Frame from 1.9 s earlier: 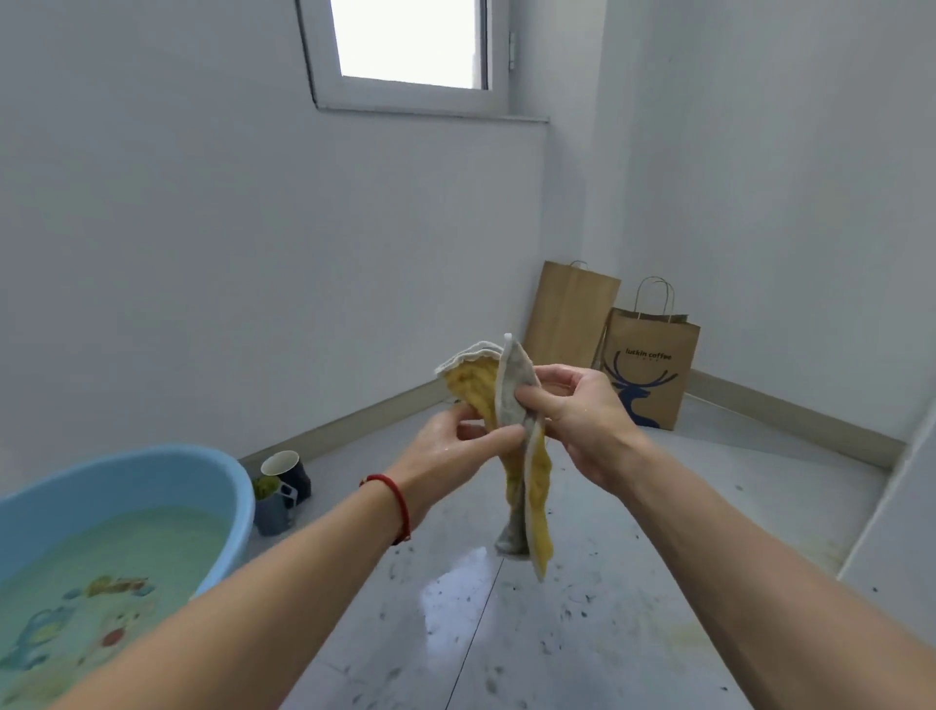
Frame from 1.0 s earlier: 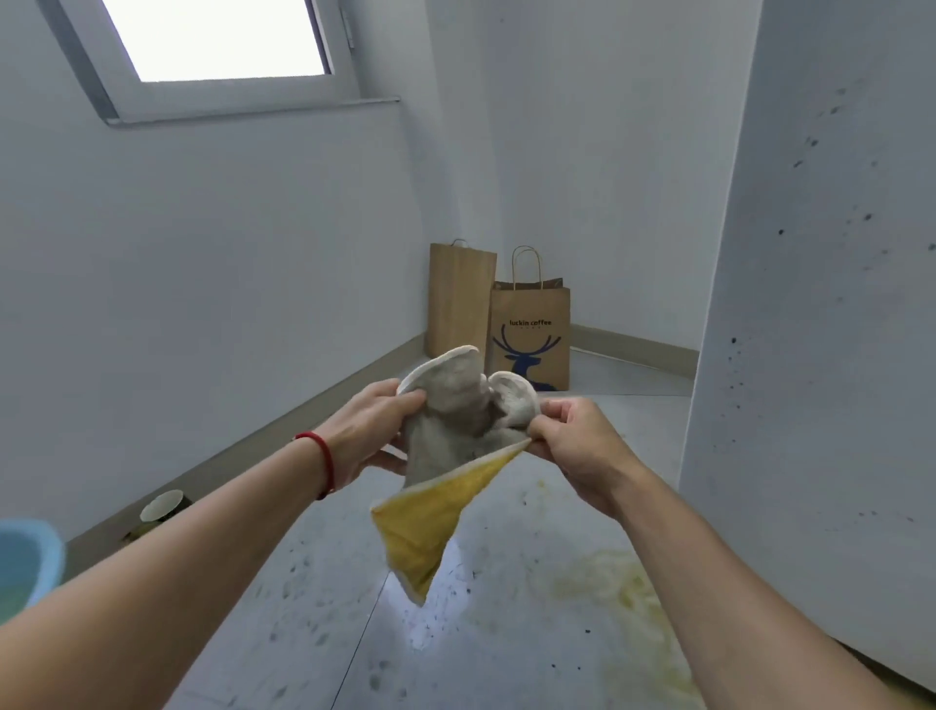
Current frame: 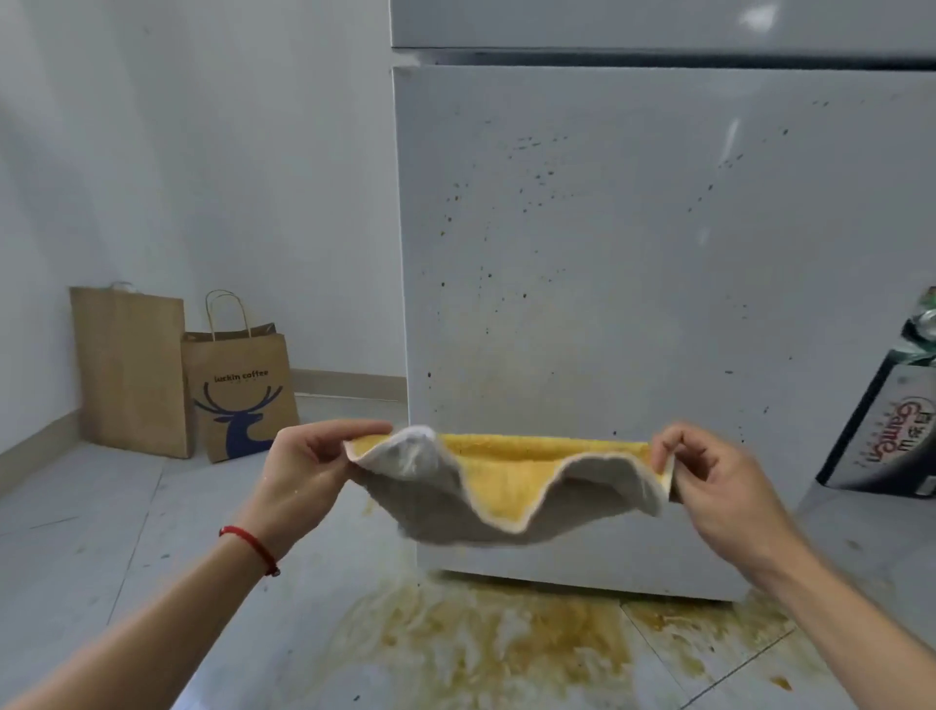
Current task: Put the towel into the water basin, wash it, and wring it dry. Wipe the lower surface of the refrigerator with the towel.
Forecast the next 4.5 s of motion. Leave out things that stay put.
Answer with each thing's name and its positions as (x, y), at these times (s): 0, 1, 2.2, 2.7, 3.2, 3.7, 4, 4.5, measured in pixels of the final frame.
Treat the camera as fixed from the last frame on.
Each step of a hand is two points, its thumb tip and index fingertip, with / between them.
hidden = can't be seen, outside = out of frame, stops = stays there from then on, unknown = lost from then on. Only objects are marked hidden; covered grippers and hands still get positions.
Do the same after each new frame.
yellow and gray towel: (507, 477) (564, 463) (639, 412) (466, 120) (745, 95) (888, 158) (795, 133) (841, 197)
left hand: (368, 451)/(391, 430) (424, 420)/(434, 425) (634, 372)/(632, 353) (378, 110)/(384, 101) (590, 105)/(588, 115) (637, 116)/(653, 97) (742, 177)/(768, 156) (537, 236)/(549, 198)
right hand: (658, 456)/(648, 467) (715, 418)/(696, 417) (719, 362)/(641, 364) (410, 190)/(412, 93) (670, 147)/(735, 43) (831, 120)/(928, 111) (718, 189)/(748, 107) (781, 170)/(870, 146)

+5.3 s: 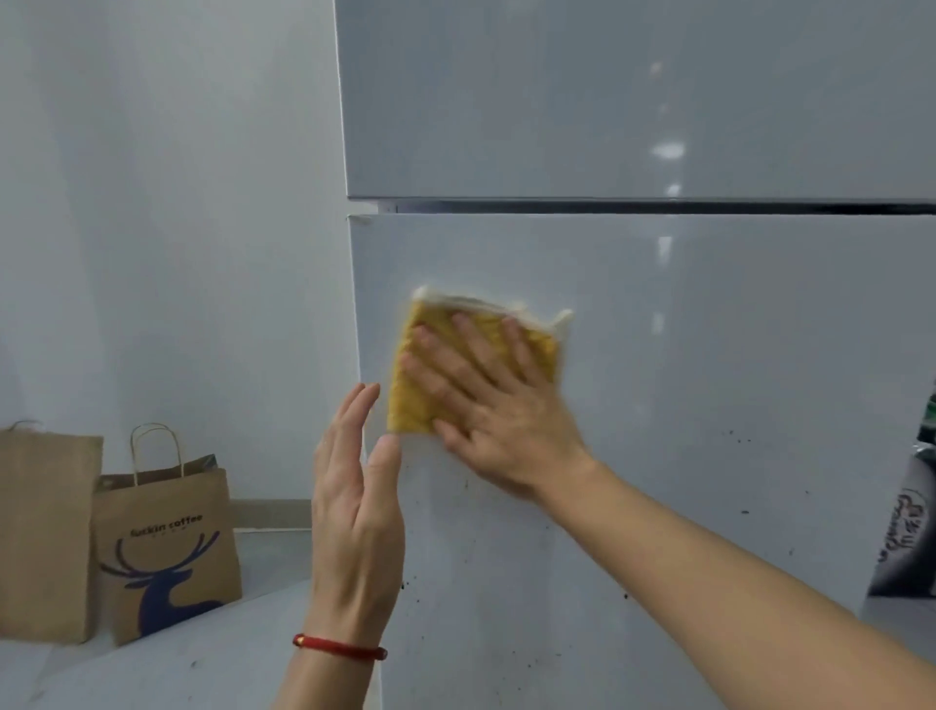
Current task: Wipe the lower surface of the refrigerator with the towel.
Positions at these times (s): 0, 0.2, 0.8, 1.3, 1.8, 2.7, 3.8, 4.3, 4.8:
yellow and gray towel: (475, 366) (676, 372) (426, 389) (671, 429) (402, 432) (847, 484) (824, 480) (701, 513) (420, 536)
left hand: (382, 435)/(379, 377) (378, 452)/(367, 394) (342, 456)/(329, 405) (354, 474)/(341, 427) (357, 471)/(346, 430) (438, 519)/(442, 464) (510, 538)/(481, 455) (390, 554)/(377, 484) (346, 591)/(344, 523)
right hand: (443, 409)/(423, 348) (617, 391)/(645, 325) (373, 443)/(360, 378) (613, 459)/(628, 388) (371, 479)/(342, 426) (805, 437)/(887, 429) (761, 488)/(804, 432) (640, 487)/(701, 463) (433, 567)/(380, 533)

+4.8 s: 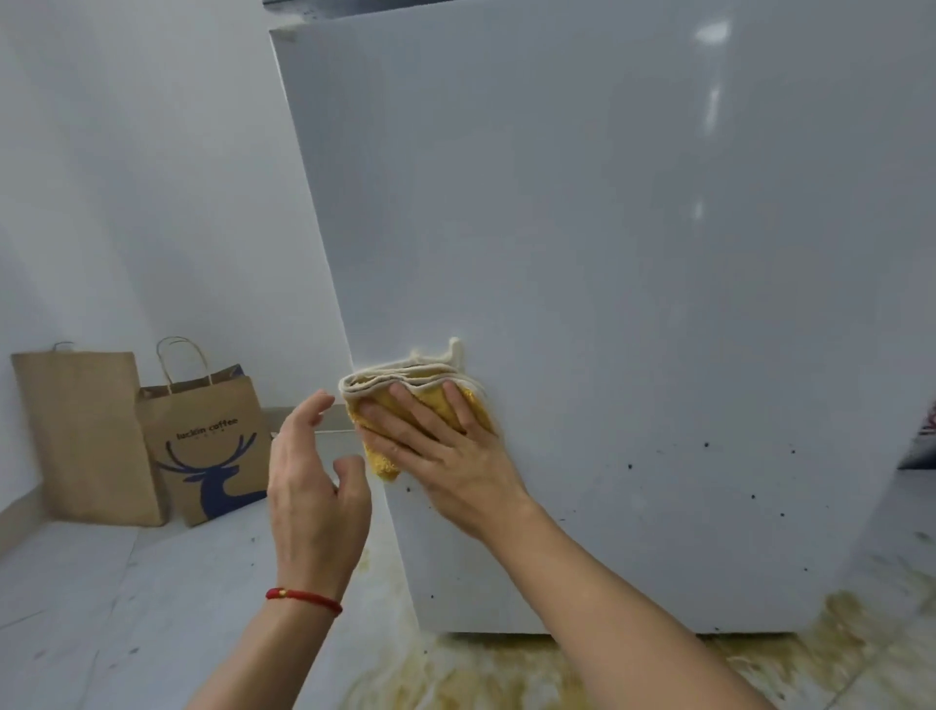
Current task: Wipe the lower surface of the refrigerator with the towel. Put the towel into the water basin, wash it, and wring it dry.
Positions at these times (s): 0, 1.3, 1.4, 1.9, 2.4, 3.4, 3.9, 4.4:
yellow and gray towel: (415, 414) (375, 467) (343, 478) outside hidden hidden hidden hidden
left hand: (339, 463)/(329, 400) (241, 526)/(259, 475) (177, 538)/(197, 488) outside unknown
right hand: (432, 443)/(372, 411) (388, 500)/(360, 494) (326, 513)/(296, 516) (16, 660)/outside unknown

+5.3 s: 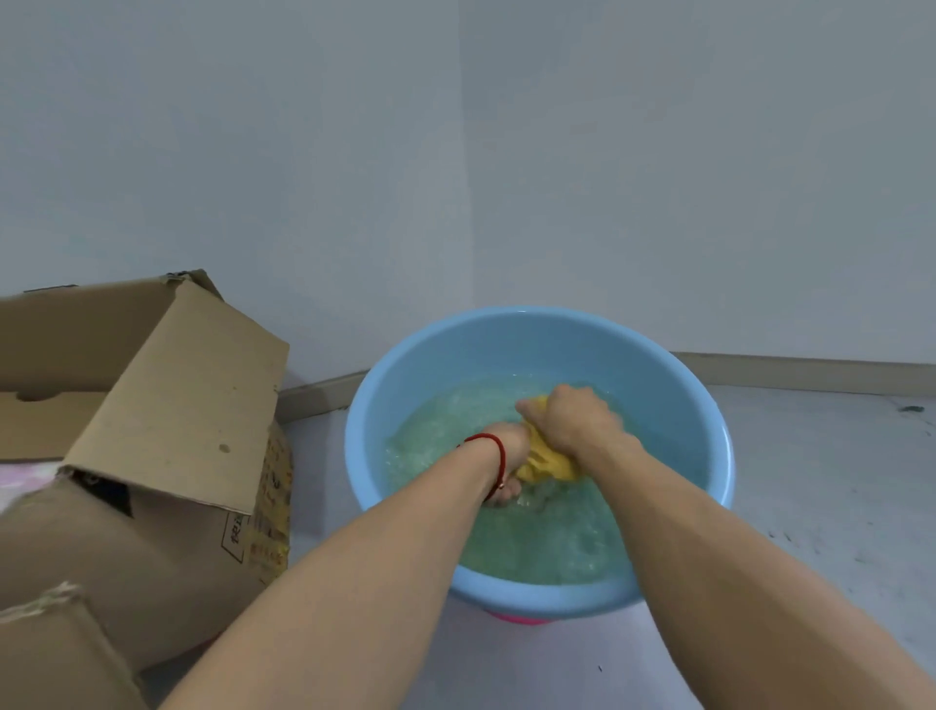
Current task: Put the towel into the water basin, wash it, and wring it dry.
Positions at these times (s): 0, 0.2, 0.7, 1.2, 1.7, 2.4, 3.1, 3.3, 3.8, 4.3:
yellow and gray towel: (541, 455) (532, 448) (544, 465) (552, 377) (530, 373) (566, 399) (536, 436) (571, 411) (542, 430) (544, 453)
left hand: (529, 432)/(531, 457) (481, 432)/(467, 423) (537, 413)/(547, 450) (573, 323)/(556, 348) (462, 380)/(474, 390) (557, 366)/(565, 365) (547, 473)/(550, 463) (532, 431)/(540, 416) (508, 430)/(515, 430) (499, 428)/(512, 435)
right hand: (528, 402)/(554, 418) (565, 402)/(577, 399) (504, 398)/(535, 421) (575, 373)/(548, 314) (537, 368)/(529, 333) (570, 316)/(496, 384) (551, 449)/(543, 406) (566, 374)/(560, 380) (544, 467)/(552, 454) (542, 463)/(542, 472)

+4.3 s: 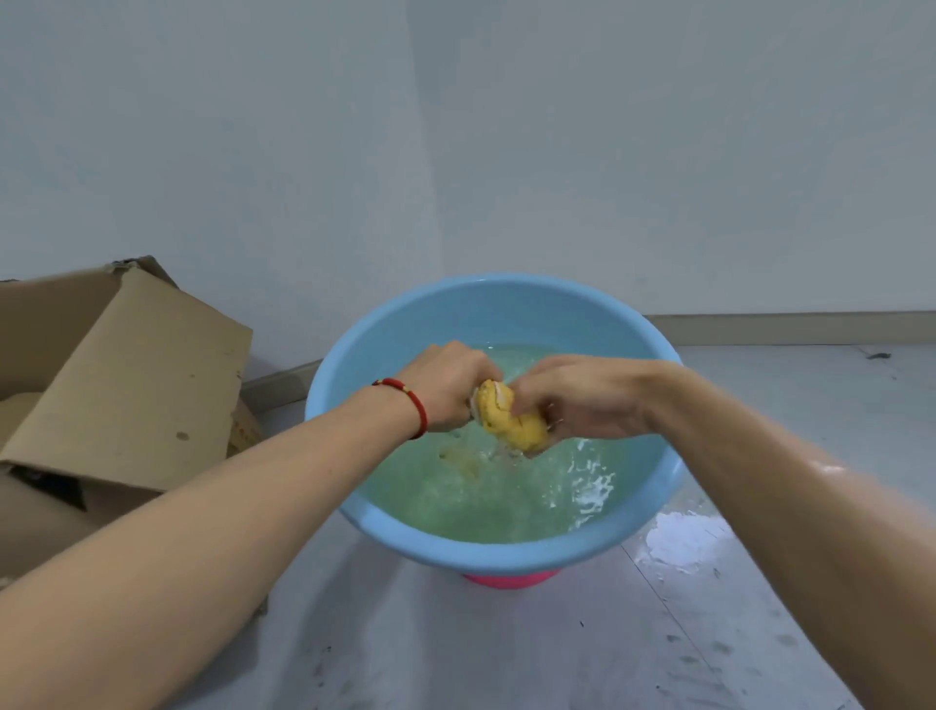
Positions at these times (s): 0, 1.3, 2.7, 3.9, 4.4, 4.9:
yellow and gray towel: (509, 417) (509, 416) (512, 382) hidden hidden hidden
left hand: (465, 397)/(477, 403) (500, 449)/(480, 438) (501, 429)/(502, 419) outside unknown
right hand: (504, 426)/(506, 435) (510, 450)/(511, 416) (533, 384)/(524, 361) unknown

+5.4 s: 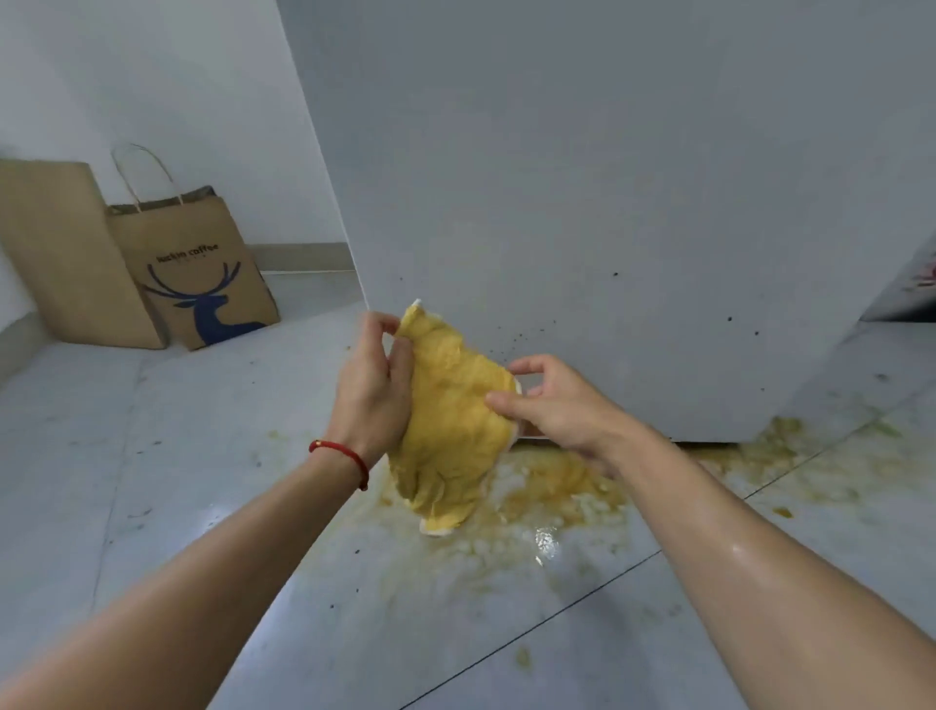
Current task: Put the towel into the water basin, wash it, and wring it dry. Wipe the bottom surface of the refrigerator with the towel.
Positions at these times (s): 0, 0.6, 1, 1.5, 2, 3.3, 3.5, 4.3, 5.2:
yellow and gray towel: (448, 420) (503, 477) (497, 465) (508, 438) (510, 432) (755, 290) (654, 275) (638, 318) (452, 337)
left hand: (407, 335)/(410, 337) (445, 455)/(452, 426) (457, 459)/(477, 416) (469, 377)/(480, 391) (505, 355)/(481, 363) (453, 323)/(466, 270) (574, 286)/(593, 242) (542, 358)/(581, 328) (362, 353)/(366, 350)
right hand: (479, 400)/(498, 373) (531, 434)/(519, 406) (529, 440)/(521, 418) (556, 384)/(515, 403) (527, 416)/(503, 410) (725, 277)/(784, 268) (593, 280)/(665, 247) (598, 306)/(659, 300) (477, 350)/(422, 328)

